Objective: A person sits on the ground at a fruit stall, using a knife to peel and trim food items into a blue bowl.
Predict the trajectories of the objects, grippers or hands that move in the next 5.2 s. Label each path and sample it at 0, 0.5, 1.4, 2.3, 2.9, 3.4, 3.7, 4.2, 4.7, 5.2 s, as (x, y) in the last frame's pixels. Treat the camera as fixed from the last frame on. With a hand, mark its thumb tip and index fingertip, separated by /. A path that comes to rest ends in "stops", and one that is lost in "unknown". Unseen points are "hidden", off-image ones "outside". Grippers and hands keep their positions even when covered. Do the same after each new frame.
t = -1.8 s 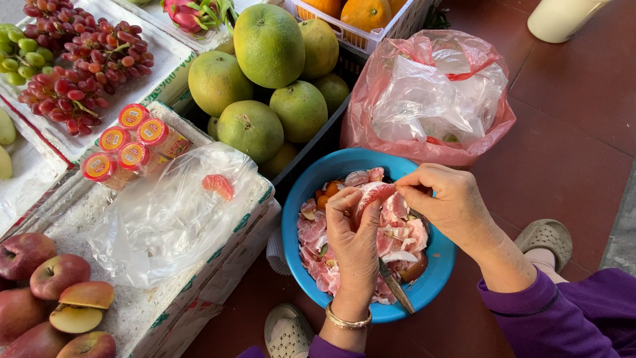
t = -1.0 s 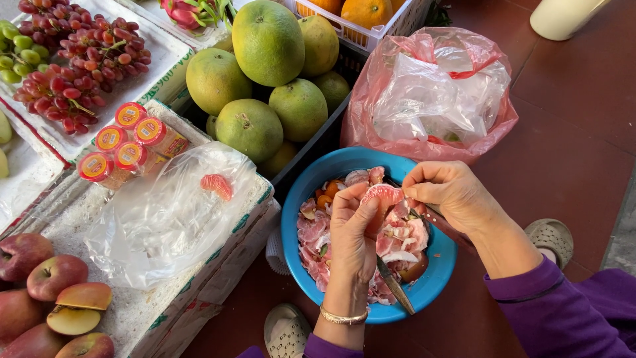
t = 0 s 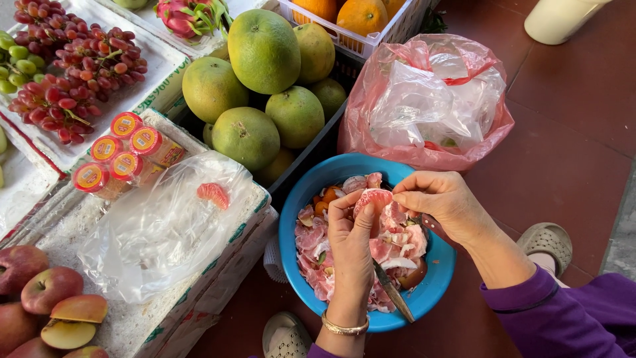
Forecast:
pink pomelo segment: (374, 201) (375, 201) (385, 215) (370, 209) (363, 206) (365, 197) (365, 197) (367, 197) stops
left hand: (372, 203)/(360, 193) (379, 207)/(367, 197) (370, 203)/(382, 196) (348, 203)/(369, 186) (354, 200)/(353, 183) (364, 201)/(354, 182) (370, 202)/(350, 183) (381, 205)/(348, 184) (389, 206)/(352, 181) (393, 212)/(352, 180)
right hand: (400, 200)/(396, 196) (402, 200)/(394, 198) (404, 200)/(402, 201) (391, 208)/(389, 208) (386, 223)/(378, 218) (389, 216)/(383, 214) (395, 213)/(387, 210) (395, 201)/(392, 202) (403, 209)/(396, 210) (401, 215)/(394, 215)

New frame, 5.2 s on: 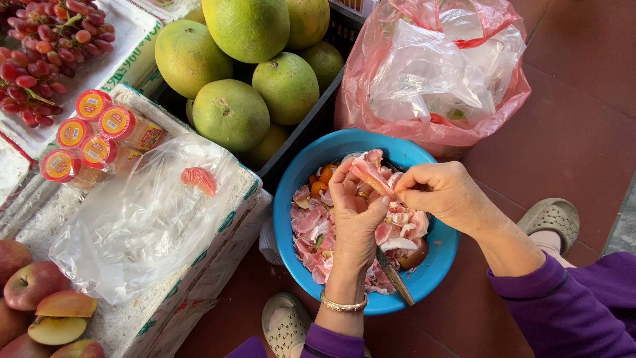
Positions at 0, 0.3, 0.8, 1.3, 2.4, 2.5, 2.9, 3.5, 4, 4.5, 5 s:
pink pomelo segment: (371, 177) (376, 178) (385, 185) (379, 179) (350, 185) (350, 183) (359, 209) (357, 201) (357, 214) (352, 217) (352, 218)
left hand: (396, 196)/(350, 161) (393, 199)/(352, 162) (397, 204)/(368, 163) (380, 184)/(376, 159) (356, 178)/(344, 167) (358, 177)/(349, 165) (350, 185)/(358, 173) (319, 197)/(342, 175) (331, 195)/(348, 183) (325, 195)/(344, 184) (326, 197)/(346, 186)
right hand: (405, 198)/(397, 199) (411, 194)/(402, 193) (395, 185)/(392, 179) (391, 185)/(386, 184) (375, 209)/(378, 216) (382, 208)/(387, 214) (449, 151)/(450, 152) (368, 219)/(373, 197) (374, 220)/(367, 215) (368, 220)/(362, 218) (369, 220)/(366, 218)

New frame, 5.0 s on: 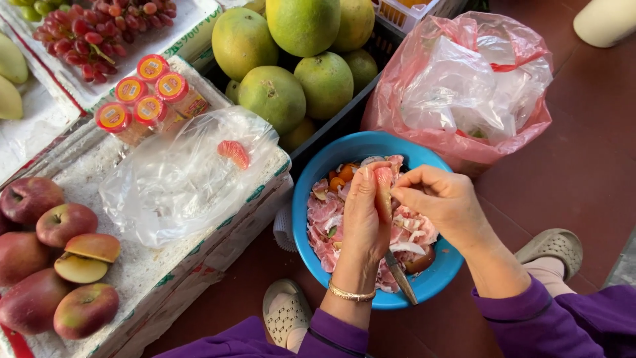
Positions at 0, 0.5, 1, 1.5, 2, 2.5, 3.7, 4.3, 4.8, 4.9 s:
pink pomelo segment: (384, 189) (380, 187) (382, 187) (383, 182) (387, 183) (388, 182) (368, 185) (384, 185) (377, 187) (378, 186)
left hand: (364, 164)/(382, 159) (361, 164)/(379, 158) (360, 163)/(377, 158) (365, 162)/(382, 158) (366, 158)/(383, 153) (374, 165)/(388, 161) (349, 163)/(372, 154) (367, 166)/(387, 160) (359, 161)/(380, 156) (358, 161)/(380, 156)
right hand: (398, 193)/(396, 191) (398, 195)/(394, 190) (400, 200)/(396, 195) (399, 200)/(395, 197) (399, 200)/(397, 194) (398, 201)/(396, 195) (408, 242)/(410, 237) (395, 200)/(392, 198) (392, 204)/(391, 201) (394, 206)/(393, 205)

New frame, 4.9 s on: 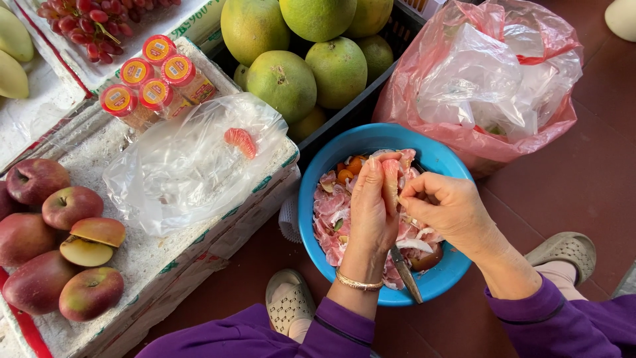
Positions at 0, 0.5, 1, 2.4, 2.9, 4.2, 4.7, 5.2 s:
pink pomelo segment: (391, 183) (391, 192) (390, 205) (373, 177) (418, 190) (440, 192) (447, 195) (448, 198)
small dark-bladed knife: (404, 273) (404, 273) hidden hidden (472, 242) (476, 230) (462, 224) (462, 206)
left hand: (370, 156)/(394, 151) (381, 169)/(388, 165) (369, 180)/(386, 168) (351, 143)/(384, 144) (394, 146)/(432, 154) (423, 148)/(451, 158) (433, 154)/(457, 163) (438, 155)/(459, 165)
right hand: (406, 205)/(405, 203) (415, 261)/(425, 260) (398, 223)/(393, 192) (432, 201)/(444, 158) (496, 294)/(507, 237) (491, 264)/(505, 214) (478, 253)/(486, 212) (491, 245)/(474, 203)

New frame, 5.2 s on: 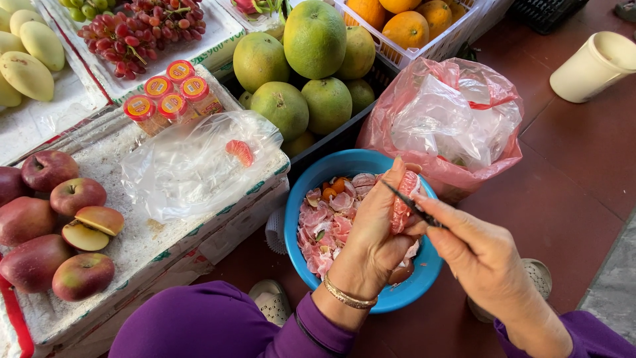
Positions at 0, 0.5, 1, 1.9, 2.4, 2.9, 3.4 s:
pink pomelo segment: (403, 200) (386, 195) (384, 195) (374, 201) (389, 204) (398, 210) (388, 212)
small dark-bladed knife: (417, 209) (435, 242) (439, 227) (397, 238) (405, 222) (417, 221) (499, 206)
left hand: (395, 164)/(412, 172) (373, 157)/(400, 157) (366, 157)/(389, 155) (341, 194)/(365, 166) (365, 200)/(380, 178) (379, 190)/(391, 178) (364, 191)/(391, 178)
right hand: (437, 237)/(423, 202) (461, 276)/(449, 220) (451, 242)/(434, 197) (401, 269)/(400, 217) (407, 254)/(402, 207) (433, 252)/(417, 216) (520, 256)/(497, 209)

